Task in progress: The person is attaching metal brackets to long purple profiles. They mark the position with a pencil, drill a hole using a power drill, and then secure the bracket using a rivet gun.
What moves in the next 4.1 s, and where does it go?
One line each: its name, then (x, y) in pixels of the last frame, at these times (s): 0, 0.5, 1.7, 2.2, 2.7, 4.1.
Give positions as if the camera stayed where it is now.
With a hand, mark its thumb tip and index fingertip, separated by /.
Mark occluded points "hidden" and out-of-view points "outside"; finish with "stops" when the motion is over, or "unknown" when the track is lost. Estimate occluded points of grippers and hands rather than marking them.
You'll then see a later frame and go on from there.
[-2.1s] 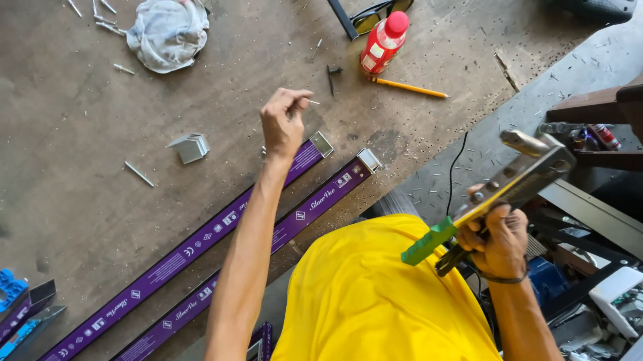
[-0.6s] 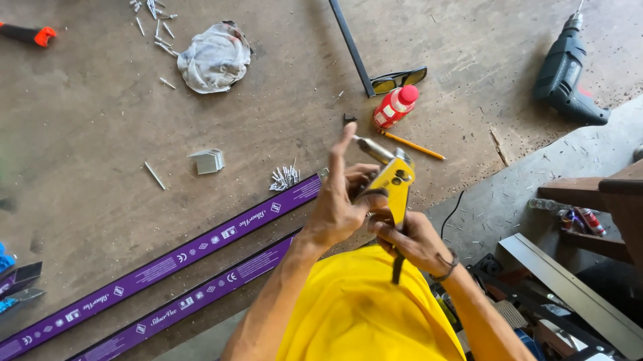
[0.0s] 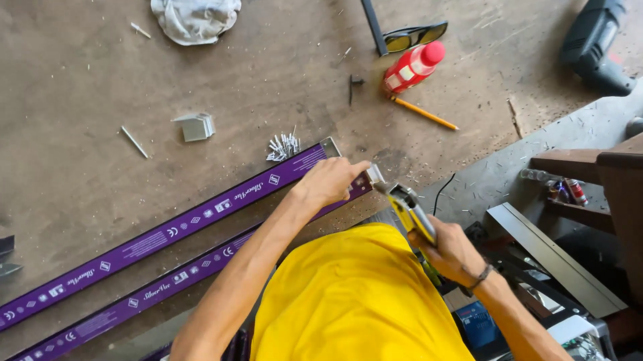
hand rivet gun with green and black handles: (414, 221) (395, 213) (393, 223) (389, 214) (401, 215) (394, 211)
long purple profile: (186, 275) (184, 271) (193, 256) (193, 253) (190, 258) (188, 263)
left hand: (346, 195)/(369, 165) (347, 195)/(368, 176) (345, 181)/(366, 171) stops
right hand: (413, 239)/(417, 238) (390, 230)/(396, 228) (403, 249)/(399, 230) (380, 227)/(395, 216) (414, 246)/(405, 232) (409, 247)/(398, 226)

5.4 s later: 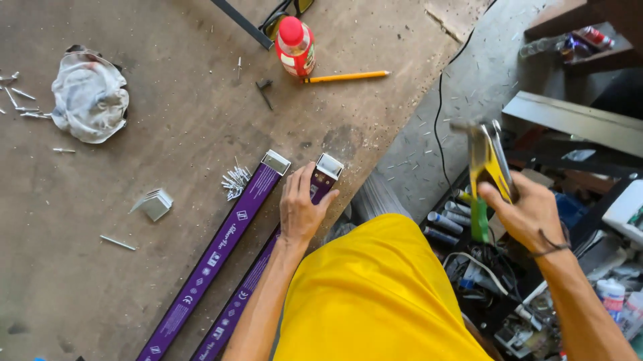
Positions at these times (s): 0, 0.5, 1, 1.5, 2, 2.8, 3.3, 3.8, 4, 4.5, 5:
hand rivet gun with green and black handles: (488, 175) (404, 14) stops
dark teal power drill: outside outside outside (445, 234) (382, 232) (376, 233) (372, 226) (359, 231) (358, 233) (357, 232) (351, 229)
long purple profile: (251, 281) (277, 243) (217, 317) (263, 265) (275, 255) (279, 254) (288, 244) (295, 239) stops
left hand: (339, 192)/(313, 163) (343, 184)/(317, 159) (312, 182)/(329, 170) (312, 195)/(326, 175) (310, 193)/(321, 175) (312, 192)/(322, 175) (314, 188)/(325, 175) (323, 184)/(328, 172) (322, 182)/(329, 172) stops
right hand: (485, 187)/(490, 174) outside outside (450, 275)/(434, 201) (389, 272)/(377, 208) (385, 275)/(372, 210) (378, 262)/(367, 203) (370, 267)/(348, 201) (377, 267)/(343, 206) (374, 260)/(332, 218) (358, 269)/(326, 217)

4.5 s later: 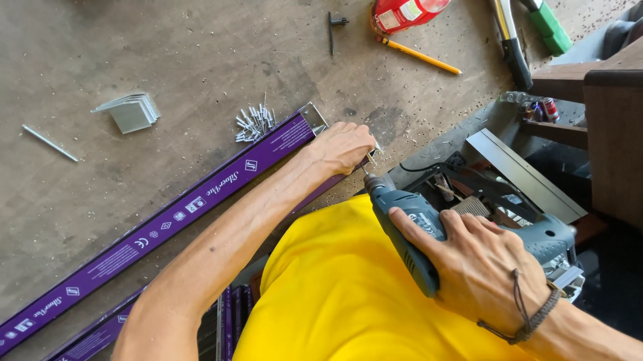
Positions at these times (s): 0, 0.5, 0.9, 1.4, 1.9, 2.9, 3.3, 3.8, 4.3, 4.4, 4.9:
dark teal power drill: (414, 231) (415, 227) (415, 228) (414, 225) (417, 223) (424, 228) (426, 230) (426, 229) (413, 224) (411, 223) (404, 218)
long purple profile: (298, 207) (297, 206) (292, 209) (295, 207) (290, 211) (247, 244) (226, 261) (231, 256) (241, 244) (241, 243) (262, 233)
left hand: (351, 152)/(362, 150) (352, 152)/(362, 151) (351, 152)/(361, 152) (353, 150)/(361, 151) (353, 150)/(359, 152) (363, 148)/(353, 153) (348, 151)/(349, 143) (346, 163)/(358, 155) (354, 157)/(353, 156) stops
right hand: (429, 265)/(394, 208) (413, 270)/(392, 206) (431, 261)/(386, 209) (432, 254)/(383, 211) (433, 257)/(386, 211) (438, 265)/(397, 211) (437, 267)/(399, 210) (439, 266)/(399, 209) (421, 270)/(389, 202) (420, 265)/(388, 203) (416, 266)/(403, 190)

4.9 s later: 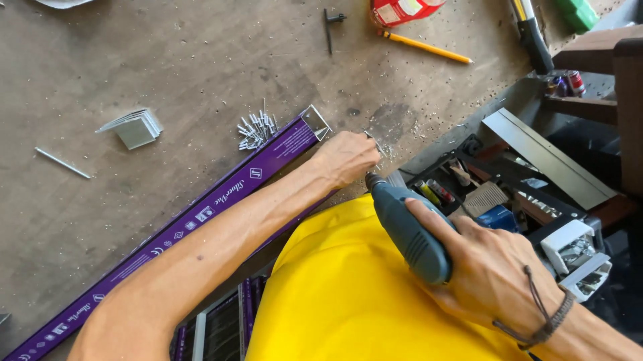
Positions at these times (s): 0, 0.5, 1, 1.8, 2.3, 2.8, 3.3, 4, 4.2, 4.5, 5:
dark teal power drill: (410, 229) (421, 226) (407, 234) (562, 275) (576, 88) (537, 283) (436, 260) (419, 233) (415, 229) (409, 227) (407, 227)
long purple profile: (271, 239) (257, 248) (232, 253) (232, 260) (211, 270) (204, 278) (206, 274) (213, 270) (214, 269) stops
left hand: (368, 156)/(361, 160) (371, 162)/(363, 161) (365, 163)/(363, 162) (351, 178)/(376, 150) (387, 170)/(356, 146) (376, 166)/(352, 145) (371, 166)/(341, 147) (368, 166)/(339, 149) stops
right hand: (425, 275)/(409, 197) (416, 267)/(429, 200) (407, 277)/(417, 209) (518, 330)/(590, 259) (517, 148)/(589, 100) (536, 352)/(579, 270) (438, 316)/(444, 235) (426, 280)/(422, 211) (422, 279)/(419, 205) (421, 275)/(417, 202) (418, 279)/(411, 204)

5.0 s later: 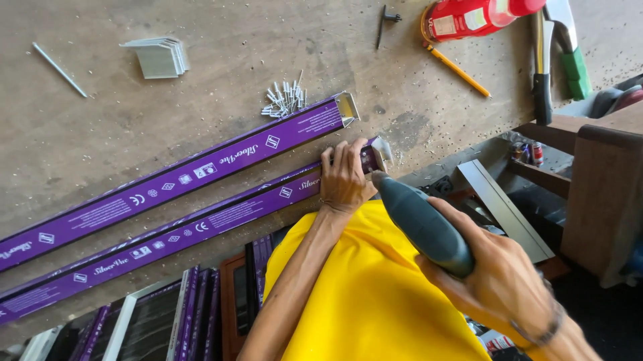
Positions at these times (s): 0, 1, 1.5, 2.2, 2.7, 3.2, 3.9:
hand rivet gun with green and black handles: (553, 48) (553, 48) (553, 48) outside (461, 182) (416, 185) (426, 200)
dark teal power drill: (424, 223) outside outside stops
long purple profile: (191, 233) (223, 218) (169, 237) stops
silver blind rivet: hidden hidden hidden (288, 98) (439, 162) (412, 193) (365, 120)
left hand: (379, 165)/(363, 140) (405, 183)/(379, 150) (302, 85)/(290, 79) (294, 83)/(292, 79) (439, 151)/(425, 130) (401, 184)/(373, 172) (430, 235)/(351, 149)
right hand: (427, 272)/(435, 200) (605, 55)/outside (597, 33)/(642, 10) (632, 84)/outside (489, 188)/(426, 187) (435, 194)/(387, 202) (402, 237)/(411, 240)

